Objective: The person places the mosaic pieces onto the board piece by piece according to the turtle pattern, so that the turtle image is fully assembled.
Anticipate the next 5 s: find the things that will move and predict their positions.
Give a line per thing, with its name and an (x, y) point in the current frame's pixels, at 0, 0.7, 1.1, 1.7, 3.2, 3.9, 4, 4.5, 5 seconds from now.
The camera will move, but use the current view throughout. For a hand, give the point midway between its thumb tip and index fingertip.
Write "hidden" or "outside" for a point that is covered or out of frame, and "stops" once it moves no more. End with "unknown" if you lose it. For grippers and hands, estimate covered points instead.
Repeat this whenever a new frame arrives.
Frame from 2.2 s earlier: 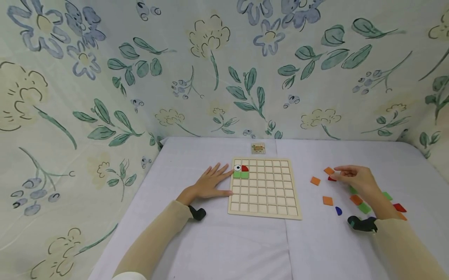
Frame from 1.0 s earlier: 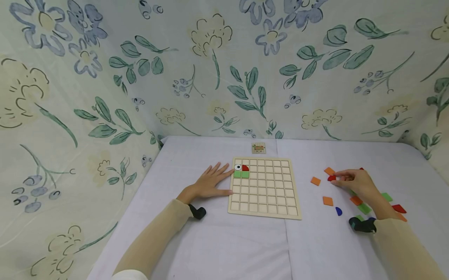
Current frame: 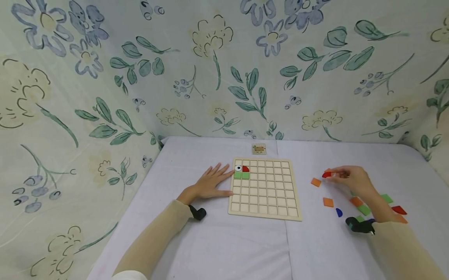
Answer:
red quarter-circle tile: (326, 174) (296, 172) (278, 171) (258, 172) (254, 176) stops
right hand: (335, 177) (302, 173) (284, 172) (264, 174) (259, 177) (260, 175) (261, 173) (276, 172) (306, 179)

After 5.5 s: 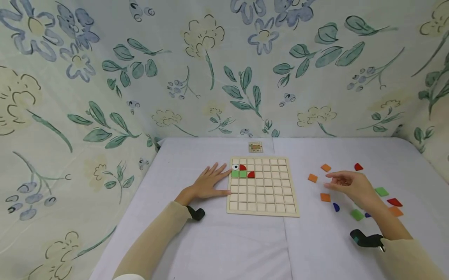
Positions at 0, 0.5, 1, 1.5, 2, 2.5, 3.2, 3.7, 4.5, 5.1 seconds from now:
green square tile: (357, 215) (357, 215) (357, 215) (357, 215) (357, 215) (356, 216) (355, 215) (346, 205) (316, 189) (296, 181)
right hand: (330, 181) (350, 195) (362, 205) (364, 214) (363, 217) (364, 218) (363, 218) (354, 208) (324, 192) (302, 184)

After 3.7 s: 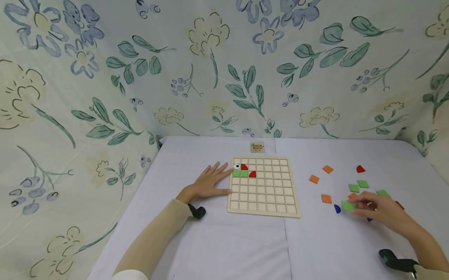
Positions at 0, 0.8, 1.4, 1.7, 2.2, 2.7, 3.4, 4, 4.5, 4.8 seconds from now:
green square tile: (348, 206) (318, 190) (298, 182) (288, 178) (274, 172) (265, 170) (261, 174) stops
right hand: (355, 209) (326, 192) (304, 184) (294, 180) (279, 174) (270, 172) (267, 175) (266, 175) (268, 172) (276, 168)

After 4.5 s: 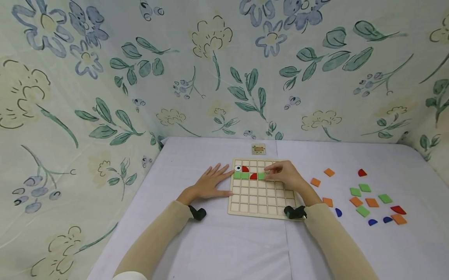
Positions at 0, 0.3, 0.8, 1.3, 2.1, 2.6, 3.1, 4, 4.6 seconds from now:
orange square tile: (315, 182) (315, 182) (315, 182) (315, 182) (315, 182) (315, 182) (314, 182) (305, 176) (282, 173)
right hand: (269, 175) (277, 171) (300, 168) (318, 175) (321, 182) (321, 184) (320, 184) (309, 177) (286, 174)

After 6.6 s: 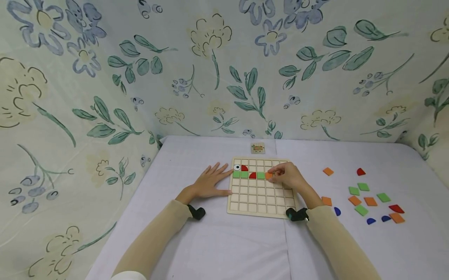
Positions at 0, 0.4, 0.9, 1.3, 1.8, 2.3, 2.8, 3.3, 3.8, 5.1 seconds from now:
right hand: (273, 177) (278, 173) (297, 170) (322, 172) (347, 172) (361, 173) (367, 169) (367, 169) (367, 171) (367, 175)

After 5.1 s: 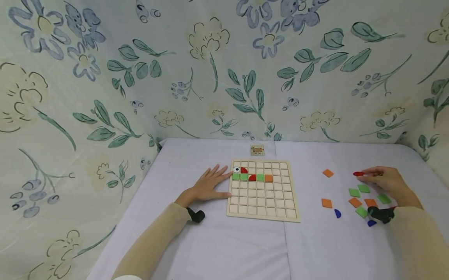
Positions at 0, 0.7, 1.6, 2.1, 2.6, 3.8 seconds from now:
red quarter-circle tile: (358, 173) (358, 174) (357, 175) (357, 174) (353, 171) (297, 172)
right hand: (367, 176) (365, 175) (364, 176) (364, 176) (358, 173) (300, 173)

